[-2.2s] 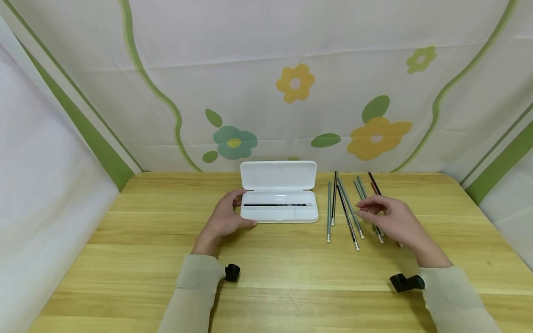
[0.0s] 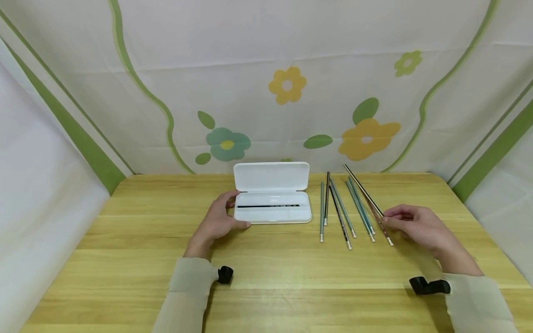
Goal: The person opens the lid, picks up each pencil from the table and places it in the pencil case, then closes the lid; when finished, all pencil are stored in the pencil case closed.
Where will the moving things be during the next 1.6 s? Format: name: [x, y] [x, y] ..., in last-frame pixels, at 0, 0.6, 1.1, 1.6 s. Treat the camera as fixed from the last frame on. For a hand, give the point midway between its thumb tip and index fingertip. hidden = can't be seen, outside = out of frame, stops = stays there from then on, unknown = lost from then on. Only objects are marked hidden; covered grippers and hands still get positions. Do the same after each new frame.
black pencil: [366, 192] [359, 194] [348, 197] [334, 199]
right hand: [386, 220] [380, 220] [373, 224] [363, 218]

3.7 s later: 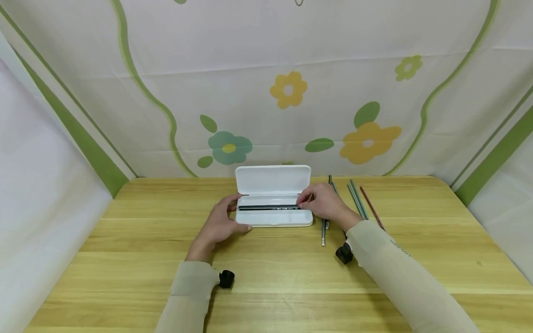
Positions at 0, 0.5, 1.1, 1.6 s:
right hand: [300, 206] [300, 207] [304, 204] [320, 206]

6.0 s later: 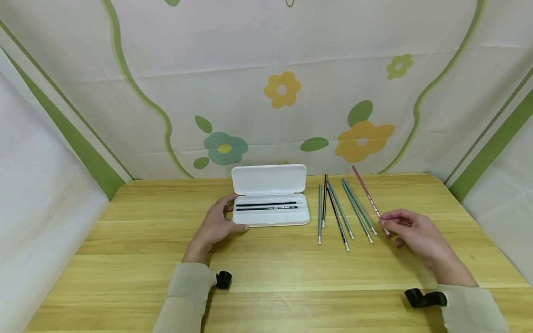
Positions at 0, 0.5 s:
red pencil: [370, 199] [359, 194]
right hand: [382, 222] [373, 215]

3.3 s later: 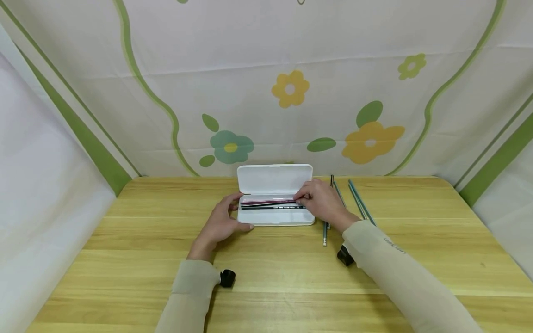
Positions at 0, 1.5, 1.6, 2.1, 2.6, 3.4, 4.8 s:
right hand: [296, 202] [301, 202] [302, 201] [314, 200] [327, 206] [374, 224] [380, 232]

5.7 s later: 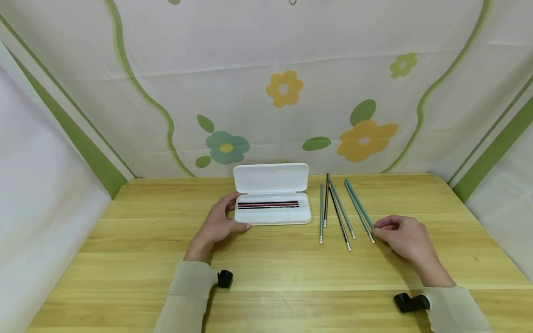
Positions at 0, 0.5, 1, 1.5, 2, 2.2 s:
teal pencil: [361, 205] [365, 207] [365, 206] [365, 194] [357, 189] [342, 185]
right hand: [377, 231] [379, 232] [381, 229] [383, 224] [377, 216] [366, 211]

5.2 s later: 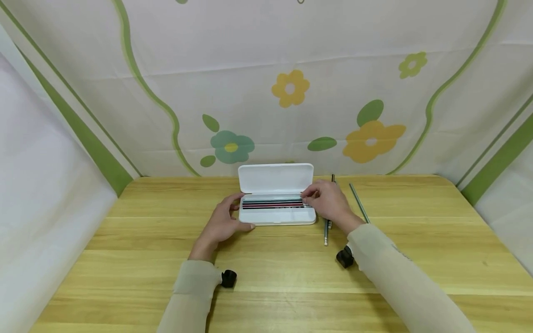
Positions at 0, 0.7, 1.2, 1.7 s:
right hand: [304, 200] [330, 199] [355, 214] [368, 222]

